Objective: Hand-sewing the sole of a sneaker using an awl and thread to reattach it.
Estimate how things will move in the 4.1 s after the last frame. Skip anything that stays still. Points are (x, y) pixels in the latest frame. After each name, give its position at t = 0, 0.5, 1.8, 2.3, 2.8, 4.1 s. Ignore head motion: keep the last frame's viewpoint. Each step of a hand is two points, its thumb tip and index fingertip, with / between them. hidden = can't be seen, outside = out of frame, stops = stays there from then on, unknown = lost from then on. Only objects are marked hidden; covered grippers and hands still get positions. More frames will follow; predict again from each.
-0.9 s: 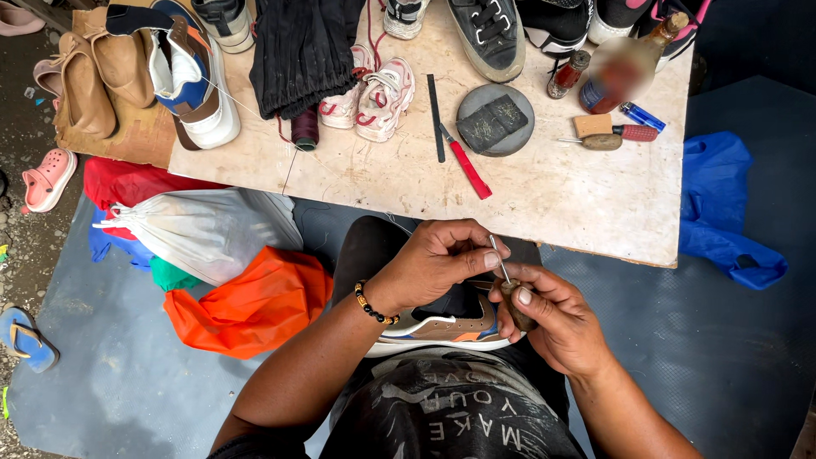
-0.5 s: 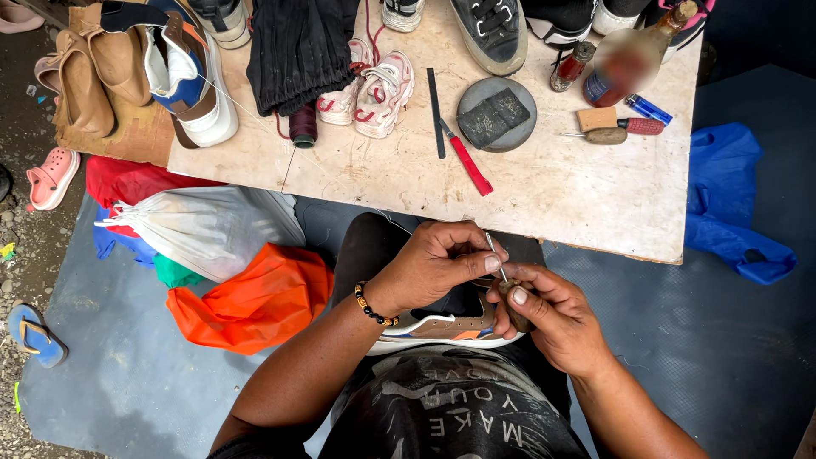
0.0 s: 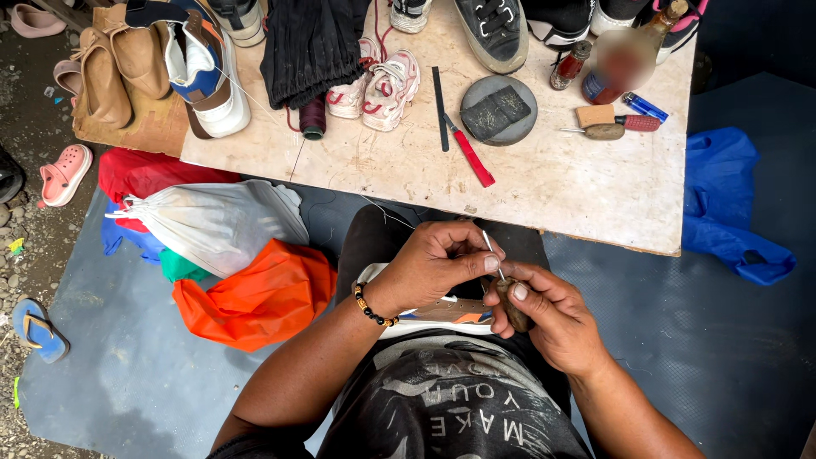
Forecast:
wooden-handled sewing awl: (507, 293) (510, 309) (522, 304) (575, 299) (546, 293) (589, 302)
brown, blue and orange sneaker with white sole: (436, 314) (436, 314) (436, 314) (436, 314) (454, 301) (476, 261)
thin white thread: (396, 219) (403, 236) (412, 235) (421, 266) (379, 252) (462, 254)
left hand: (502, 262)/(500, 258) (505, 291)/(510, 284) (504, 283)/(514, 271) (418, 264)/(424, 254) (447, 322)/(431, 294) (450, 270)/(444, 256)
right hand: (515, 293)/(492, 271) (512, 323)/(500, 296) (509, 305)/(517, 281) (560, 294)/(558, 282) (527, 292)/(526, 277) (581, 302)/(573, 283)

